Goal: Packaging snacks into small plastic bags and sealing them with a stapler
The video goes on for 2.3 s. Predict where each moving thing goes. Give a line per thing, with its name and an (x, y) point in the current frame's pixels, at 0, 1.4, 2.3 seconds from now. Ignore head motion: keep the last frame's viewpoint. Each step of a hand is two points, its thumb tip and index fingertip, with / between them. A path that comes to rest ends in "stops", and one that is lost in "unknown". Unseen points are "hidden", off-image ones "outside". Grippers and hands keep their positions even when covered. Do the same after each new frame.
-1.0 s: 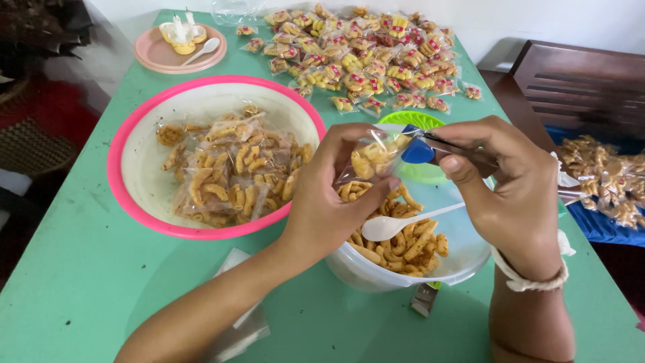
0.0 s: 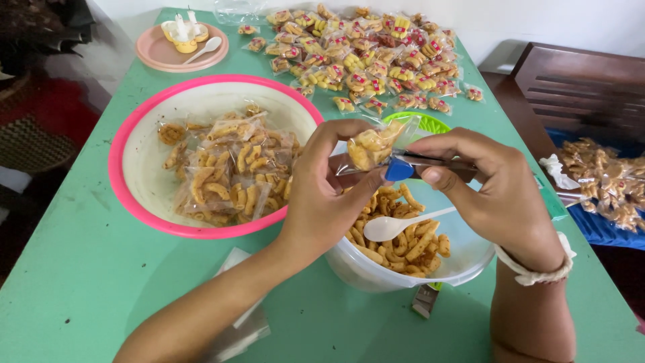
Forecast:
small clear bag of snacks: (373, 146) (365, 151) (353, 141)
blue and metal stapler: (428, 166) (424, 167) (440, 193)
left hand: (388, 167)/(372, 134) (393, 171)/(382, 140) (356, 137)/(369, 133)
right hand: (422, 170)/(412, 149) (412, 176)/(407, 152) (422, 198)/(437, 159)

